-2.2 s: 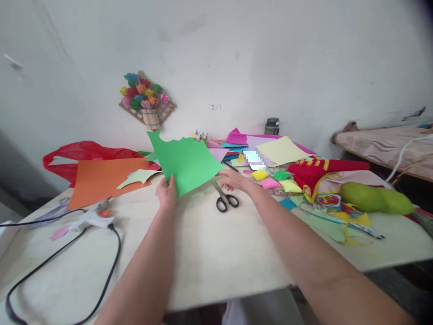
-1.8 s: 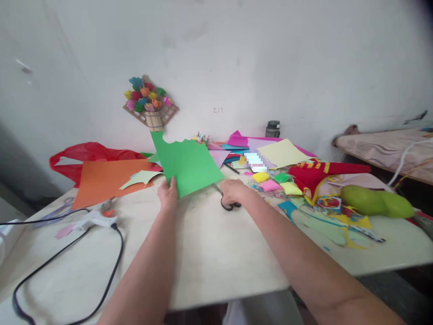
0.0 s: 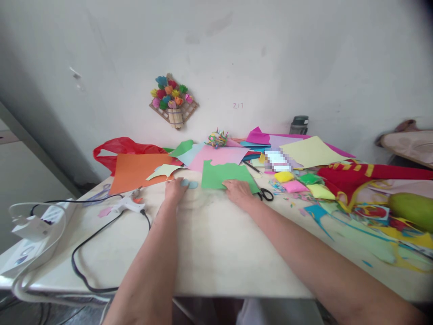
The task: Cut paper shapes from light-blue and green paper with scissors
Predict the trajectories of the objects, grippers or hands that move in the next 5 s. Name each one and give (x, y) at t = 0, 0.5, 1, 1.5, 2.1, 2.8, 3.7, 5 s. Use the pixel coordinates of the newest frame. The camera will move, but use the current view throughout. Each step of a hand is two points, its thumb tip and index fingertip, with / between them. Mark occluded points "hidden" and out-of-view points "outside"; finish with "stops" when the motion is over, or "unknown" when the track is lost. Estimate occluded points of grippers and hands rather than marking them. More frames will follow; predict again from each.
green paper sheet with cut edge: (227, 177) (224, 179) (221, 184) stops
small pink paper circle: hidden (183, 186) (183, 187) (182, 187) (180, 187) (183, 186) (187, 178) (206, 185)
left hand: (187, 185)/(183, 179) (179, 184)/(177, 179) (177, 181)/(174, 178) (174, 181)/(174, 181) (173, 181)/(173, 182) (175, 181)/(173, 181) (178, 184)/(175, 181) (192, 179)/(191, 177)
right hand: (228, 189)/(222, 186) (226, 191)/(219, 189) (205, 195)/(210, 191) (187, 184)/(184, 183) (183, 187)/(186, 188) (185, 181)/(186, 183) (189, 176)/(188, 177) (208, 180)/(211, 183)

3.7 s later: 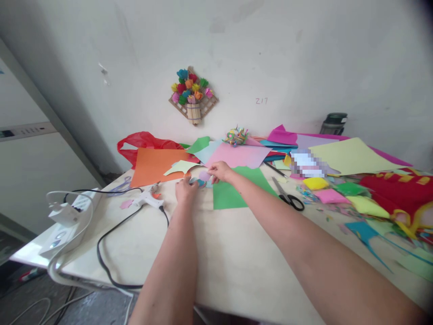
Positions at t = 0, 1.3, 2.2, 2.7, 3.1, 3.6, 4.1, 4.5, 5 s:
small pink paper circle: (205, 176) (228, 186) (223, 198) (223, 200) (222, 201) stops
left hand: (196, 182)/(192, 178) (211, 178)/(209, 175) (216, 192)/(209, 178) (216, 192)/(209, 177) (217, 196)/(210, 178) (217, 198)/(212, 178) stops
right hand: (207, 174)/(207, 175) (228, 180)/(231, 184) (222, 191)/(223, 194) (222, 194)/(223, 195) (221, 194)/(223, 196) (220, 196)/(222, 196) (222, 200)/(219, 195) (224, 204)/(219, 195) (224, 205)/(218, 197)

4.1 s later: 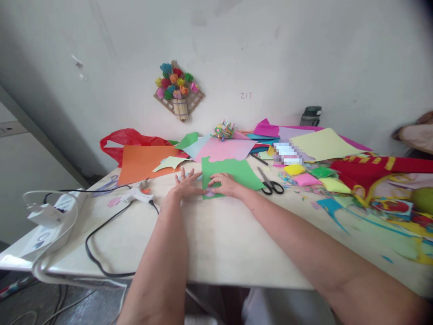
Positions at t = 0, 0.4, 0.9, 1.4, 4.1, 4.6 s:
black pen: (260, 160) (260, 160) (260, 160) (260, 160) hidden (227, 163)
left hand: (207, 191)/(201, 173) (206, 189)/(201, 173) (208, 191)/(201, 174) (208, 187)/(199, 171) (213, 185)/(204, 171) (213, 184)/(205, 179)

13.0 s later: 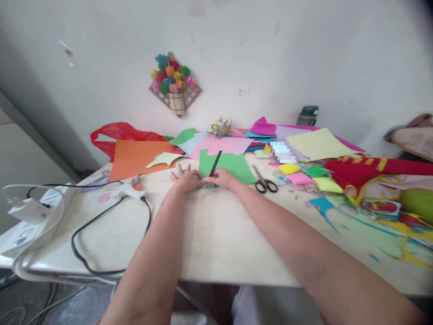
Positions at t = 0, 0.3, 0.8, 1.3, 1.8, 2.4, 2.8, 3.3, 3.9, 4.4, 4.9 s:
left hand: (206, 184)/(201, 180) (208, 182)/(201, 180) (206, 182)/(193, 166) (205, 182)/(193, 166) unknown
right hand: (204, 180)/(206, 181) (207, 172)/(208, 177) (202, 171)/(204, 173) (199, 173)/(201, 174) (199, 173)/(201, 174) (200, 172)/(202, 174) (202, 171)/(203, 173) (205, 171)/(205, 173) (201, 168)/(202, 170) (198, 173)/(201, 175) (197, 174)/(201, 175)

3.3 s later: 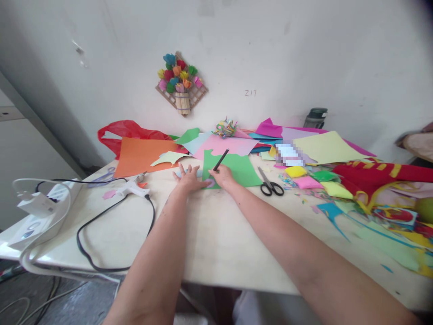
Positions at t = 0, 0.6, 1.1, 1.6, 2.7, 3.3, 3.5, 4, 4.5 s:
black pen: (220, 162) (218, 162) (213, 164) stops
right hand: (209, 171)/(209, 173) (206, 168)/(207, 170) (203, 173)/(206, 175) (202, 174)/(205, 175) (199, 174)/(204, 176) (199, 175)/(204, 178) (200, 176)/(205, 179) (201, 178)/(204, 179) (203, 179)/(204, 180)

